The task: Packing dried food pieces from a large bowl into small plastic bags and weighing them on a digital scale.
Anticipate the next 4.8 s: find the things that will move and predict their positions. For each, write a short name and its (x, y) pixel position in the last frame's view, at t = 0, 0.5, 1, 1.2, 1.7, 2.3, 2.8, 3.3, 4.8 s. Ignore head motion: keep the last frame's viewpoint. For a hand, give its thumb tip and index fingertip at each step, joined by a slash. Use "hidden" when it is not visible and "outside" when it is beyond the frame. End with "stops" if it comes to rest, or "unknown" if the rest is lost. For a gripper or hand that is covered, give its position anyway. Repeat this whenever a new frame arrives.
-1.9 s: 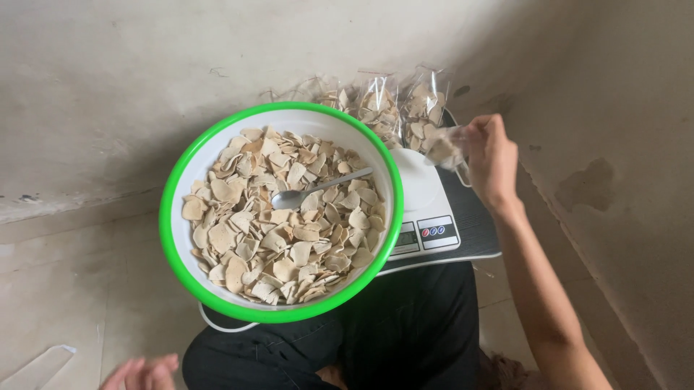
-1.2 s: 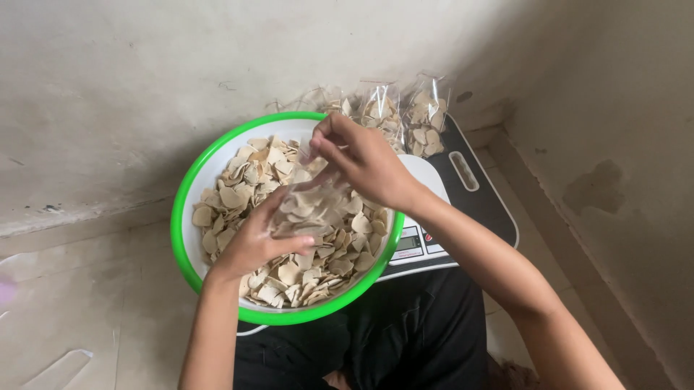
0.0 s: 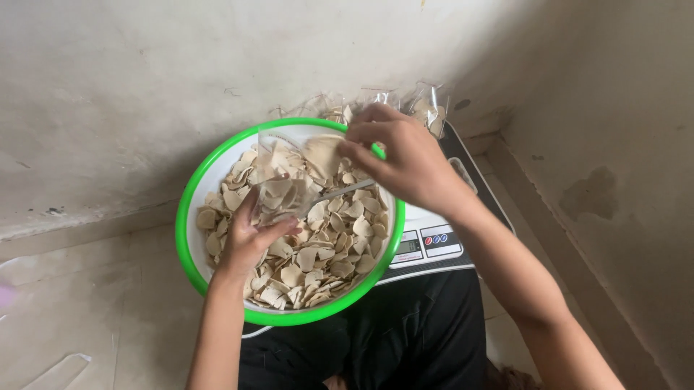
clear plastic bag of dried chips: (282, 184) (276, 182) (285, 188) (289, 185) (416, 124) (428, 136) (425, 137) (431, 138) (427, 132)
left hand: (299, 221)/(287, 179) (297, 219)/(284, 183) (299, 228)/(291, 195) (298, 224)/(293, 178) (292, 217)/(298, 176) (295, 225)/(308, 186) (293, 227)/(303, 188) (294, 228)/(304, 189) (292, 231)/(295, 184)
right hand: (343, 150)/(348, 159) (303, 162)/(306, 138) (295, 201)/(299, 183) (308, 181)/(308, 180) (425, 100)/(423, 107) (432, 126)/(430, 132) (441, 126)/(436, 129) (451, 125)/(447, 117) (428, 142)/(429, 118)

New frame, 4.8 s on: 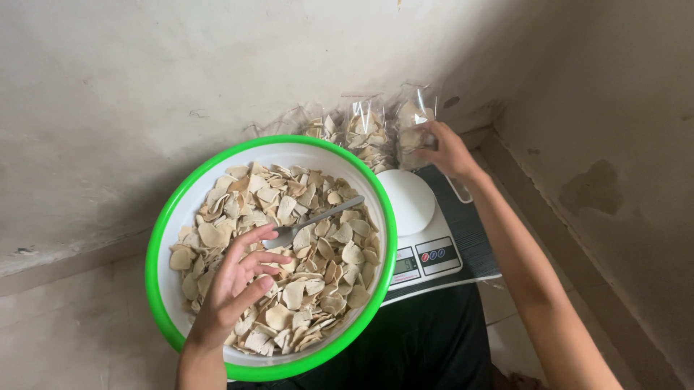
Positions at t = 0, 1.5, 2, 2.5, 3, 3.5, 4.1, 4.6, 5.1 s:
clear plastic bag of dried chips: (415, 146) (435, 170) stops
small clear zip bag: hidden hidden hidden hidden (323, 345) (282, 290) (294, 285) (296, 281) (302, 297)
right hand: (417, 155)/(417, 129) (498, 297)/(499, 284) (538, 306)/(535, 292) (525, 320)/(520, 305) outside/(347, 350) (341, 296)/(324, 289) (326, 266)/(379, 220) (327, 293)/(321, 286) (316, 297)/(315, 299)

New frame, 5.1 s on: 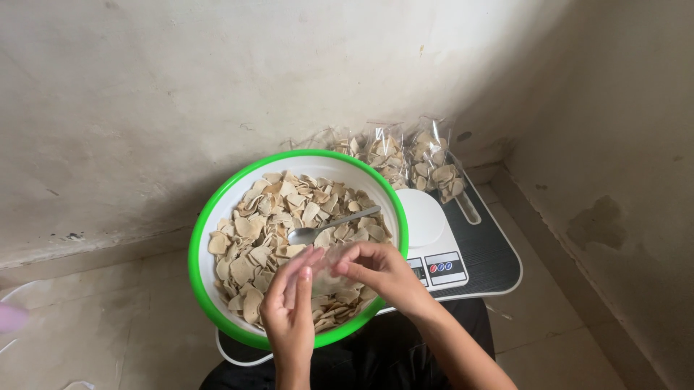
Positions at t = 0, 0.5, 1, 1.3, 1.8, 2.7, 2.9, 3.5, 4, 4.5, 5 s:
small clear zip bag: (329, 269) (328, 258) (336, 267) (341, 255) (329, 245) (282, 231) (282, 229) (278, 227) (279, 223) (271, 226) (265, 221)
metal spoon: (330, 224) (330, 224) (330, 224) (330, 224) (330, 224) (328, 210) (330, 211) (347, 235) (345, 230) (309, 185) (366, 176)
left hand: (308, 274)/(311, 253) (300, 268)/(307, 244) (296, 270)/(317, 241) (302, 295)/(260, 228) (324, 261)/(339, 214) (285, 256)/(262, 201) (283, 255)/(259, 201) (284, 253)/(255, 200) (284, 248)/(251, 197) (290, 250)/(247, 198) (277, 248)/(233, 193)
right hand: (340, 270)/(339, 272) (345, 247)/(339, 248) (342, 266)/(316, 259) (347, 259)/(316, 227) (344, 217)/(313, 233) (343, 207)/(348, 205) (350, 208)/(347, 212) (362, 232)/(351, 231) (366, 206)/(352, 208) (332, 156)/(319, 156) (379, 146)/(376, 152)

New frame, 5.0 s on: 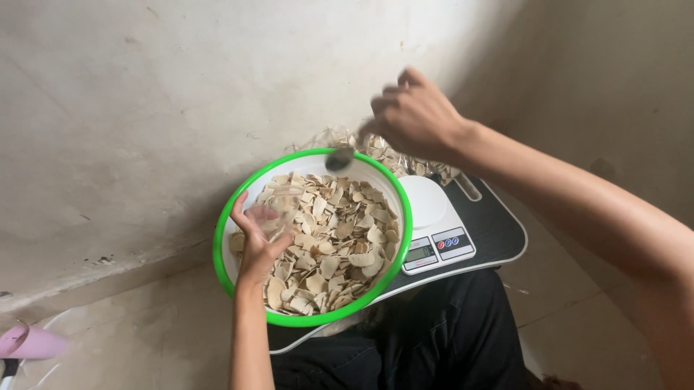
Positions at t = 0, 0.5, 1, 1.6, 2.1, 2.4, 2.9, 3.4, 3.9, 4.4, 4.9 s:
small clear zip bag: (275, 212) (280, 217) (281, 214) (280, 215) (280, 214) (280, 215) (281, 214) (278, 214) (273, 215) (281, 190) (262, 190)
metal spoon: (351, 148) (359, 226) (357, 223) (351, 240) (341, 224) (337, 250) (333, 261) (322, 190) (286, 171) (339, 204) (330, 236)
left hand: (288, 235)/(245, 191) (289, 237)/(249, 197) (292, 238)/(249, 198) (293, 239)/(248, 199) (291, 238)/(248, 199) (293, 240)/(251, 200) (293, 240)/(252, 199) (294, 239)/(252, 199) (291, 236)/(243, 195) (301, 211)/(259, 174) (287, 205)/(249, 190)
right hand: (364, 128)/(363, 134) (374, 223)/(365, 227) (375, 224)/(378, 229) (371, 235)/(359, 237) (367, 225)/(351, 226) (351, 251)/(338, 251) (353, 253)/(344, 257) (359, 182)/(348, 188) (322, 168)/(303, 166) (361, 205)/(354, 210) (347, 236)/(335, 240)

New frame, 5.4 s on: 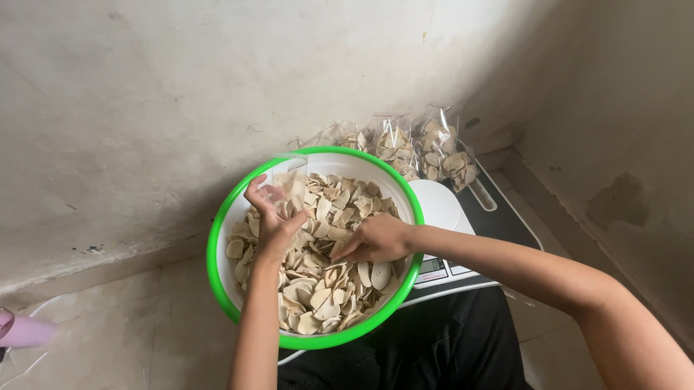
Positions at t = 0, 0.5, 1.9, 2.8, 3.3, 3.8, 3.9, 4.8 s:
small clear zip bag: (285, 186) (282, 185) (281, 186) (299, 196) (296, 191) (245, 188) (248, 187) (266, 186)
metal spoon: (335, 263) (345, 241) (360, 246) (336, 174) (322, 118) (349, 198) (346, 215) (351, 226)
left hand: (306, 212)/(266, 178) (303, 211)/(259, 174) (304, 213)/(254, 175) (320, 217)/(277, 171) (313, 216)/(270, 171) (280, 202)/(238, 181) (284, 201)/(241, 182) (299, 205)/(258, 182)
right hand: (350, 259)/(336, 260) (367, 229)/(356, 236) (375, 243)/(360, 245) (373, 158)/(361, 165) (367, 115)/(345, 110) (376, 191)/(364, 191) (369, 203)/(356, 208) (370, 218)/(359, 221)

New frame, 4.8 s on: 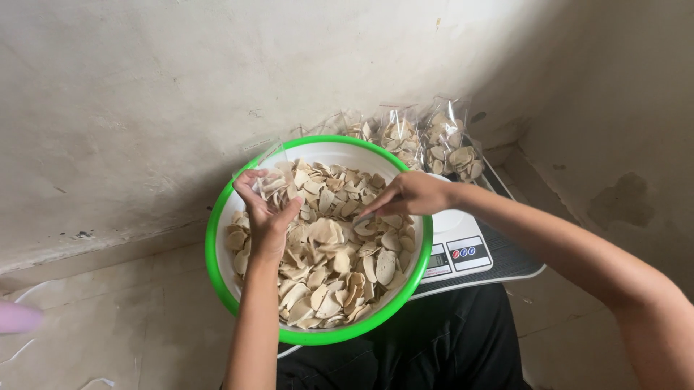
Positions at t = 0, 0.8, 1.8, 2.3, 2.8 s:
small clear zip bag: (271, 178) (291, 189) (296, 187) (299, 187) (283, 183)
metal spoon: (358, 221) (316, 126) (320, 180) (319, 206) (322, 224)
left hand: (305, 199)/(263, 174) (325, 211)/(290, 177) (321, 209)/(281, 182) (323, 203)/(278, 171) (312, 202)/(260, 167)
right hand: (378, 213)/(366, 216) (358, 119)/(337, 116) (358, 171)/(354, 166) (347, 198)/(369, 180) (363, 194)/(352, 199)

